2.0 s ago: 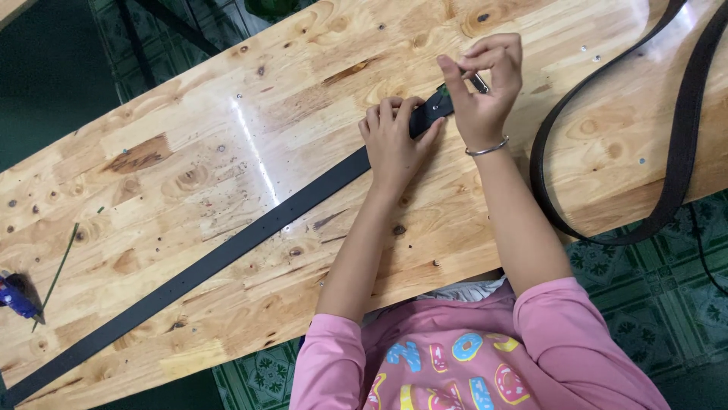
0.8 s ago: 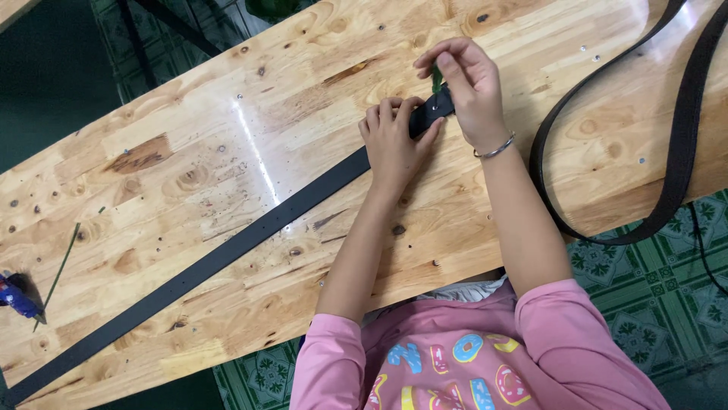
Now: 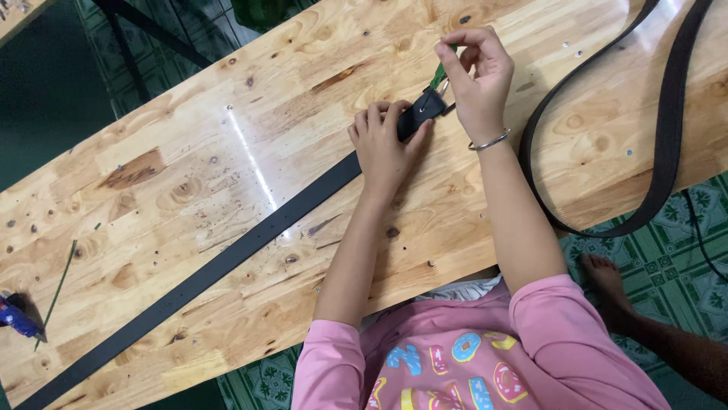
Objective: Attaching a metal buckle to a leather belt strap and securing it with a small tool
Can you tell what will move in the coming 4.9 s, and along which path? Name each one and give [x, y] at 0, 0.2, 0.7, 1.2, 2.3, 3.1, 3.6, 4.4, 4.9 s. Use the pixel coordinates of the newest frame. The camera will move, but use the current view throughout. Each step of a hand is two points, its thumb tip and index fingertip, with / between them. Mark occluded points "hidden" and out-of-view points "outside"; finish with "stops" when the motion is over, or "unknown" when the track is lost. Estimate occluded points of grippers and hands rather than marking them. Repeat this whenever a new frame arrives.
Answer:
green-handled screwdriver: [440, 71] [440, 71] [435, 69] [436, 64] [433, 74] [428, 75] [434, 66] [437, 52] [428, 59]
right hand: [439, 43]/[447, 43] [428, 51]/[440, 49] [440, 49]/[430, 39] [427, 58]/[424, 41] [422, 60]/[428, 45] [429, 62]/[418, 56] [432, 59]/[425, 49] [433, 52]/[439, 38] [417, 64]/[429, 51]

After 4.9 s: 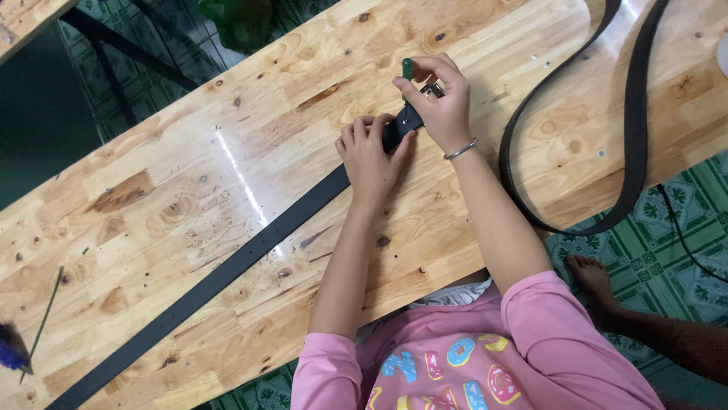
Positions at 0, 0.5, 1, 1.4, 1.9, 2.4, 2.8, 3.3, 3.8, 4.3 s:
green-handled screwdriver: [407, 74] [410, 87] [413, 79] [474, 73] [450, 74] [413, 81] stops
black leather belt with silver buckle: [249, 253] [238, 260] [230, 266] [231, 264] [234, 265] [239, 260] [242, 259] [242, 257] [242, 258] [248, 254]
right hand: [397, 79]/[408, 66] [391, 81]/[399, 66] [406, 77]/[403, 77] [493, 44]/[483, 46] [463, 46]/[458, 61] [411, 74]/[405, 68] [411, 78]/[400, 71] [404, 82]/[395, 75] stops

